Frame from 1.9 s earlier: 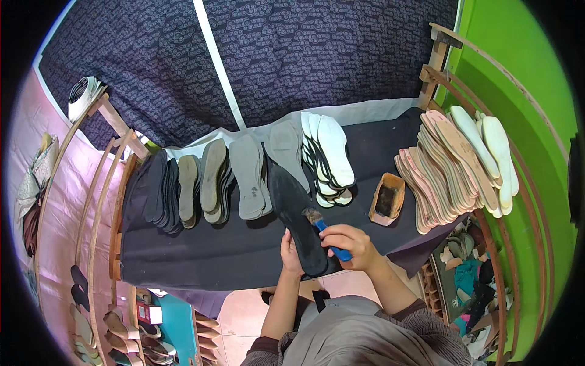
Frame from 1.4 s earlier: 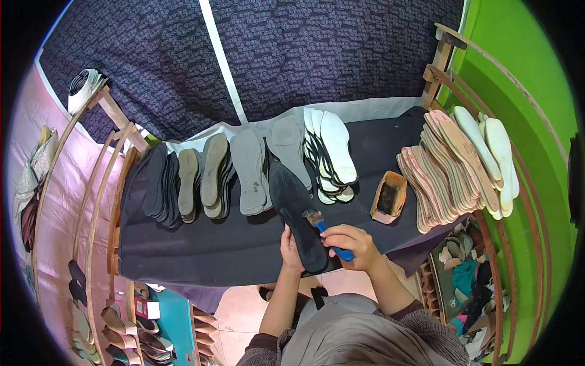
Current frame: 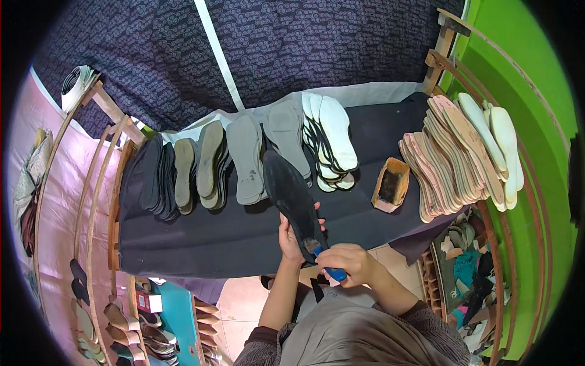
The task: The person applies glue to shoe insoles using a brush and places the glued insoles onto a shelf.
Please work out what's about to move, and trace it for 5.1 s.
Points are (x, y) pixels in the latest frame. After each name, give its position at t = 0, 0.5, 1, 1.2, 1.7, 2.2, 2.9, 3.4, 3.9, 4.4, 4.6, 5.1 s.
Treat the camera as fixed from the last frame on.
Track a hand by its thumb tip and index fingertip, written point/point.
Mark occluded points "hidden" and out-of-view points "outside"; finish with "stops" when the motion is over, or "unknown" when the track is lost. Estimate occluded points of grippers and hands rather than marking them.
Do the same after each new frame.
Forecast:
blue-handled glue brush: (325, 261) (333, 259) (328, 264) (330, 241) (331, 233) (336, 226) (322, 258) (342, 256) (341, 257) (339, 266) (346, 257) (415, 199)
left hand: (285, 217)/(296, 198) (282, 216)/(290, 197) (282, 217)/(289, 197) (282, 216)/(290, 197) (280, 217)/(290, 198) (281, 216)/(292, 198) (280, 217)/(293, 198) (276, 216)/(288, 197) stops
right hand: (327, 272)/(323, 266) (335, 265)/(331, 257) (331, 271)/(325, 264) (333, 256)/(327, 249) (329, 250)/(327, 244) (333, 242)/(331, 236) (323, 272)/(319, 265) (336, 268)/(334, 259) (336, 269)/(335, 260) (338, 273)/(335, 265) (345, 267)/(342, 259) (410, 207)/(413, 201)

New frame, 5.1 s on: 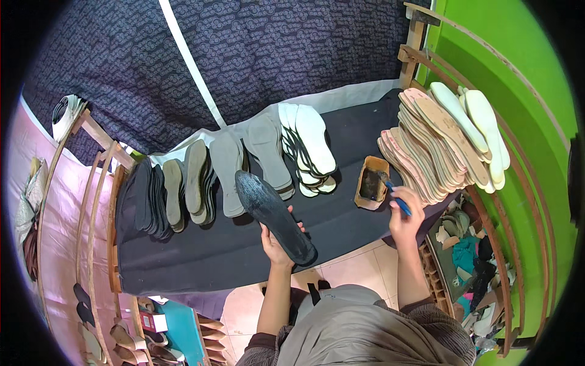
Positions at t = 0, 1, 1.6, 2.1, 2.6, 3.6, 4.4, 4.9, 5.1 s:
black pointed insole: (275, 217) (207, 261) (126, 273) (84, 271) (78, 274) stops
blue-handled glue brush: (394, 193) (376, 195) stops
left hand: (262, 224)/(278, 206) (207, 271)/(202, 252) (133, 283)/(133, 277) (82, 273)/(94, 275) (86, 281)/(86, 282) (99, 289)/(91, 288) (158, 208)/(145, 202) (154, 207)/(137, 198) (147, 202)/(121, 199)
right hand: (393, 202)/(394, 195) (267, 294)/(255, 252) (164, 296)/(151, 265) (97, 283)/(90, 260) (95, 286)/(91, 264) (102, 282)/(97, 267) (226, 247)/(227, 243) (291, 231)/(292, 227) (298, 235)/(299, 231)

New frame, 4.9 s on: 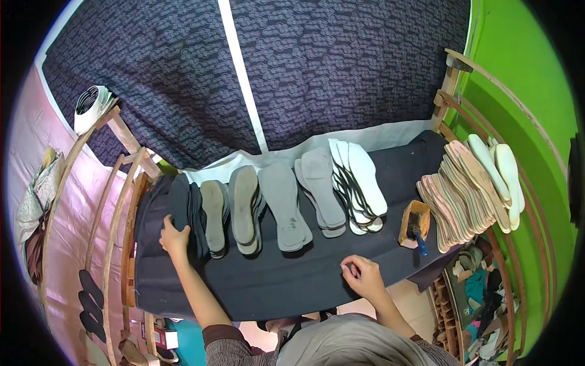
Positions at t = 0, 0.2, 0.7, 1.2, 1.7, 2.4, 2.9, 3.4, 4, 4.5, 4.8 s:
blue-handled glue brush: (418, 237) (418, 237) (418, 237) (418, 237) (420, 237) (422, 240) (380, 235) (364, 257) (383, 233) (379, 252) (392, 241)
black pointed insole: (179, 206) (172, 211) (354, 215) (369, 245) (355, 245) (354, 244) (360, 250) (354, 245) (360, 250) (360, 249) (365, 250)
left hand: (187, 228)/(167, 216) (181, 223)/(151, 215) (335, 257)/(304, 237) (361, 250)/(357, 230) (333, 238)/(358, 233) (332, 238)/(359, 235) (343, 244)/(351, 228) (335, 241)/(341, 227) (344, 245)/(353, 230) (344, 245)/(354, 231) (348, 249)/(360, 234)
right hand: (344, 268)/(345, 265) (350, 272)/(352, 268) (368, 245)/(360, 234) (374, 267)/(383, 255) (416, 249)/(421, 238) (419, 249)/(426, 241) (379, 252)/(381, 241) (371, 266)/(368, 257) (381, 251)/(383, 242) (379, 262)/(380, 254) (387, 256)/(392, 247)

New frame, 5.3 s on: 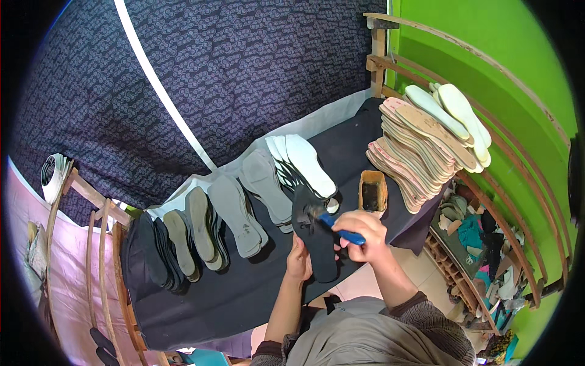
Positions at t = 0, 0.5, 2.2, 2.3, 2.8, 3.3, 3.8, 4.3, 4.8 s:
blue-handled glue brush: (336, 226) (331, 232) (325, 227) (321, 247) (320, 246) (315, 251) (319, 256) (326, 263) (327, 261)
black pointed insole: (315, 234) (311, 233) (306, 233) (303, 231) (303, 231) (302, 232) stops
left hand: (296, 236)/(307, 220) (289, 234)/(301, 220) (286, 236)/(303, 223) (283, 235)/(296, 221) (285, 233)/(300, 220) (284, 234)/(299, 222) (286, 235)/(307, 223) (283, 233)/(305, 222) (279, 232)/(305, 221)
right hand: (344, 239)/(338, 227) (335, 241)/(332, 235) (330, 237)/(327, 230) (325, 252)/(322, 245) (323, 254)/(320, 247) (317, 258)/(315, 251) (323, 262)/(318, 256) (329, 268)/(325, 262) (329, 267)/(326, 259)

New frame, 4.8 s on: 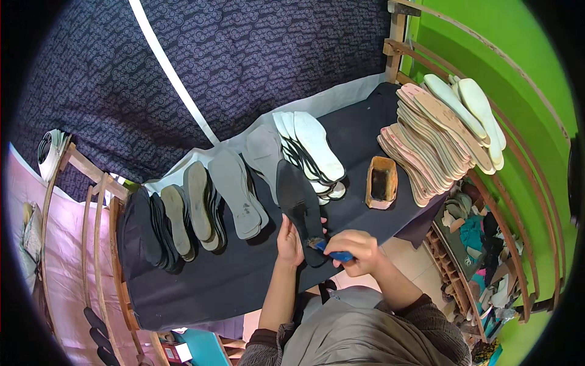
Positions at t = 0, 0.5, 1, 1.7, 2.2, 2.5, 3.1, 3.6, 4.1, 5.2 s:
blue-handled glue brush: (330, 249) (332, 242) (343, 215) (344, 216) (348, 201) (345, 207) (326, 215) (328, 208) (326, 214) (328, 270)
left hand: (280, 213)/(309, 203) (283, 214)/(312, 205) (286, 214)/(318, 211) (288, 215)/(320, 214) (289, 215)/(323, 214) (290, 215)/(323, 213) (280, 215)/(312, 210) (278, 215)/(310, 210) (278, 215)/(308, 206) (270, 215)/(303, 209)
right hand: (331, 255)/(329, 247) (342, 246)/(334, 240) (348, 227)/(344, 216) (354, 217)/(347, 211) (357, 206)/(350, 196) (356, 209)/(347, 201) (334, 226)/(325, 219) (335, 222)/(330, 214) (332, 226)/(327, 220) (327, 276)/(325, 270)

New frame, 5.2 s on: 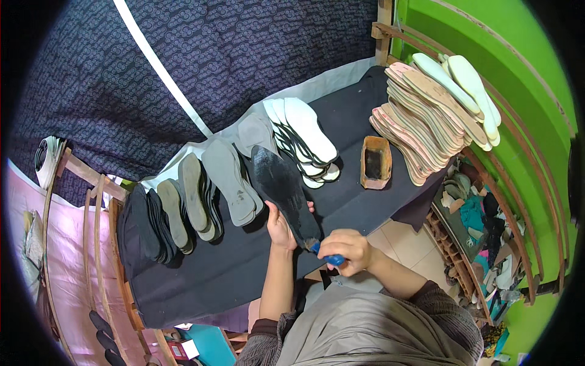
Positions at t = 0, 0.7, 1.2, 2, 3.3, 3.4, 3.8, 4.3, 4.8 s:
blue-handled glue brush: (324, 253) (323, 235) (323, 236) (322, 210) (335, 246) (335, 240) (332, 239) (322, 241) (315, 235)
right hand: (325, 259)/(322, 253) (324, 245)/(323, 238) (322, 243)/(320, 237) (328, 223)/(322, 215) (338, 252)/(335, 245) (338, 248)/(335, 241) (339, 245)/(333, 239) (324, 246)/(322, 241) (319, 247)/(316, 239)

